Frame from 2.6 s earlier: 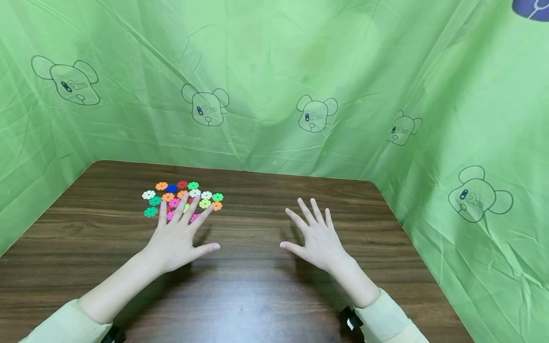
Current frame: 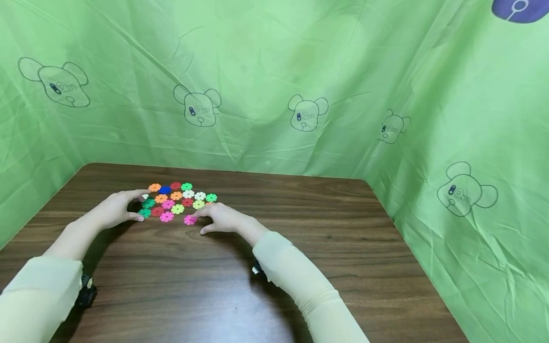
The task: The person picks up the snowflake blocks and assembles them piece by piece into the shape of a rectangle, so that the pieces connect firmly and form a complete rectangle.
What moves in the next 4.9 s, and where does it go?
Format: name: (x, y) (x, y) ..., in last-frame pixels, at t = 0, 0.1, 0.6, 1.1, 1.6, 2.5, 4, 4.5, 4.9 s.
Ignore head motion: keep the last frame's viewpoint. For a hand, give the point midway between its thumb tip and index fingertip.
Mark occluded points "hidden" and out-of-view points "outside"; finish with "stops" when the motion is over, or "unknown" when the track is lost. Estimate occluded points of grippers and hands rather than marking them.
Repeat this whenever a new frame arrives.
pink snowflake block: (190, 219) (190, 219) (188, 220) (196, 229) (206, 228) (244, 216) (266, 205) (263, 208) (264, 211)
green snowflake block: (145, 212) (145, 212) (145, 212) (138, 213) (137, 214) (150, 213) (232, 202) (248, 208) (253, 208)
left hand: (143, 206) (143, 207) (138, 215) (133, 214) (135, 214) (147, 215) (231, 206) (245, 211) (250, 212)
right hand: (192, 226) (192, 226) (185, 223) (192, 231) (202, 229) (239, 217) (265, 201) (261, 204) (261, 207)

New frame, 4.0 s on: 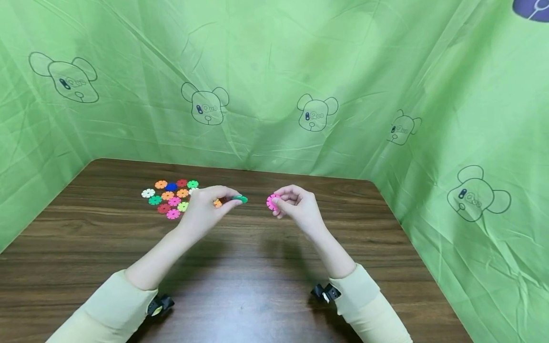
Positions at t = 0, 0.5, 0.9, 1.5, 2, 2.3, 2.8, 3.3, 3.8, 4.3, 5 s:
pink snowflake block: (273, 202) (270, 205) (270, 208) (273, 211) (272, 215) (271, 216) (280, 211) (286, 215) stops
green snowflake block: (241, 198) (255, 204) (260, 205) (263, 208) (265, 212) (265, 212) (270, 208) (278, 208) stops
left hand: (239, 202) (253, 208) (258, 209) (261, 211) (262, 214) (261, 214) (245, 204) (207, 201) (177, 207) (172, 213) (172, 212)
right hand: (272, 198) (268, 201) (268, 204) (269, 206) (268, 211) (268, 211) (273, 206) (281, 211) (284, 212) (286, 213) (281, 211)

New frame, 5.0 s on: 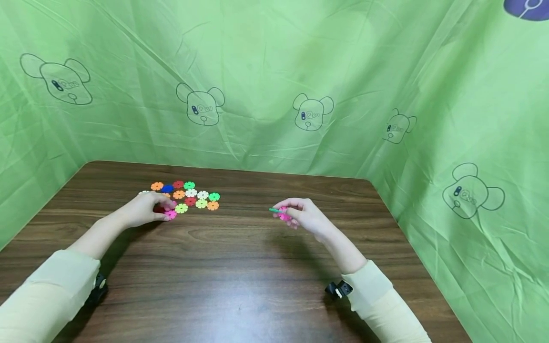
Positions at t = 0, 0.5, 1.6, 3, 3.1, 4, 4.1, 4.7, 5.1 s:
pink snowflake block: (285, 214) (285, 213) (284, 205) (270, 213) (270, 213) (270, 216) stops
green snowflake block: (274, 211) (275, 206) (273, 206) (259, 211) (259, 212) (260, 217) stops
pink snowflake block: (170, 214) (169, 214) (197, 203) (248, 209) (248, 209) (249, 215) stops
left hand: (168, 214) (167, 214) (198, 202) (247, 206) (247, 206) (250, 213) stops
right hand: (278, 211) (275, 207) (271, 208) (259, 215) (259, 215) (257, 220) stops

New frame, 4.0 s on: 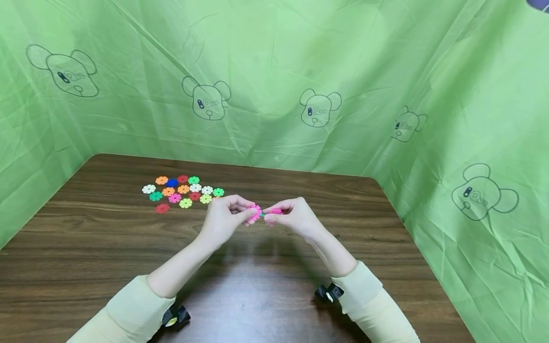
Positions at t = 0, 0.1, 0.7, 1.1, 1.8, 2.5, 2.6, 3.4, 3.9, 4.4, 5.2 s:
pink snowflake block: (274, 213) (274, 213) (274, 215) (275, 216) (273, 215) (286, 206) (288, 206) (295, 205) (300, 205) (299, 205) (295, 204)
green snowflake block: (264, 213) (264, 214) (263, 215) (264, 217) (264, 216) (277, 209) (278, 208) (289, 207) (290, 202) (289, 204) (285, 202)
pink snowflake block: (255, 212) (255, 213) (254, 214) (255, 216) (254, 216) (267, 209) (269, 207) (279, 206) (278, 201) (279, 204) (273, 202)
red snowflake block: (162, 208) (162, 208) (162, 208) (162, 208) (162, 208) (162, 208) (162, 208) (162, 208) (164, 209) (166, 200) (208, 190)
left hand: (255, 210) (255, 210) (254, 211) (256, 213) (252, 212) (206, 196) (199, 196) (165, 205) (162, 209) (166, 201) (210, 190)
right hand: (262, 217) (262, 217) (261, 217) (261, 219) (260, 218) (270, 210) (272, 208) (281, 202) (278, 203) (277, 206) (271, 203)

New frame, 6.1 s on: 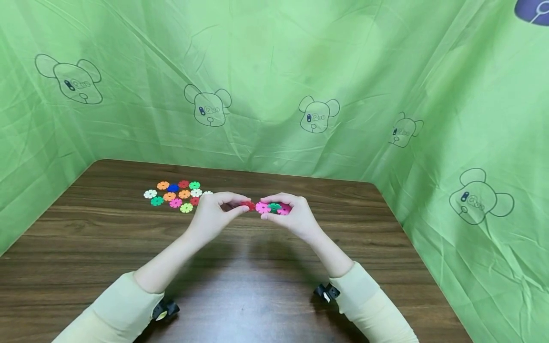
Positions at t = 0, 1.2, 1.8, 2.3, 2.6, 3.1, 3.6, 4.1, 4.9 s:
pink snowflake block: (284, 210) (284, 214) (285, 215) (297, 211) (304, 209) (306, 209) (304, 210) (300, 208) (299, 205)
green snowflake block: (274, 207) (275, 210) (275, 212) (288, 208) (294, 206) (297, 207) (297, 208) (293, 209) (292, 207)
pink snowflake block: (262, 207) (263, 213) (264, 214) (277, 211) (283, 210) (286, 209) (286, 209) (283, 210) (282, 204)
red snowflake block: (248, 205) (254, 209) (255, 211) (266, 209) (273, 206) (276, 206) (276, 204) (273, 206) (271, 201)
yellow snowflake block: (186, 208) (186, 208) (186, 208) (186, 208) (186, 208) (186, 208) (186, 208) (184, 206) (207, 200)
left hand: (247, 205) (252, 210) (254, 211) (229, 198) (206, 197) (186, 207) (186, 207) (185, 207) (204, 199)
right hand: (260, 209) (259, 215) (260, 216) (272, 213) (279, 212) (284, 212) (280, 209) (277, 212) (276, 207)

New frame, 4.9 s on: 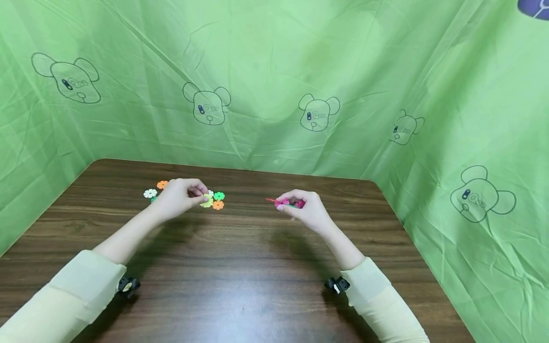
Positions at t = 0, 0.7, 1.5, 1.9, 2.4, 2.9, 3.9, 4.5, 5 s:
pink snowflake block: (299, 204) (294, 206) (291, 206) (289, 208) (289, 211) (282, 224) (295, 226) stops
green snowflake block: (293, 206) (288, 208) (283, 208) (282, 210) (282, 211) hidden hidden hidden hidden
pink snowflake block: (282, 203) (275, 206) (271, 206) (270, 208) (270, 209) (269, 209) (279, 212) (284, 211) (284, 212)
red snowflake block: (271, 200) (265, 204) (261, 206) (261, 206) (261, 207) (261, 205) (271, 209) stops
yellow snowflake block: (207, 199) (231, 197) (247, 203) (249, 205) (250, 205) (250, 201) (262, 206) stops
left hand: (204, 198) (230, 193) (245, 199) (248, 200) (250, 202) (249, 197) (224, 195) (216, 202) (216, 205)
right hand: (276, 206) (270, 208) (265, 209) (262, 210) (262, 211) (260, 209) (268, 207) stops

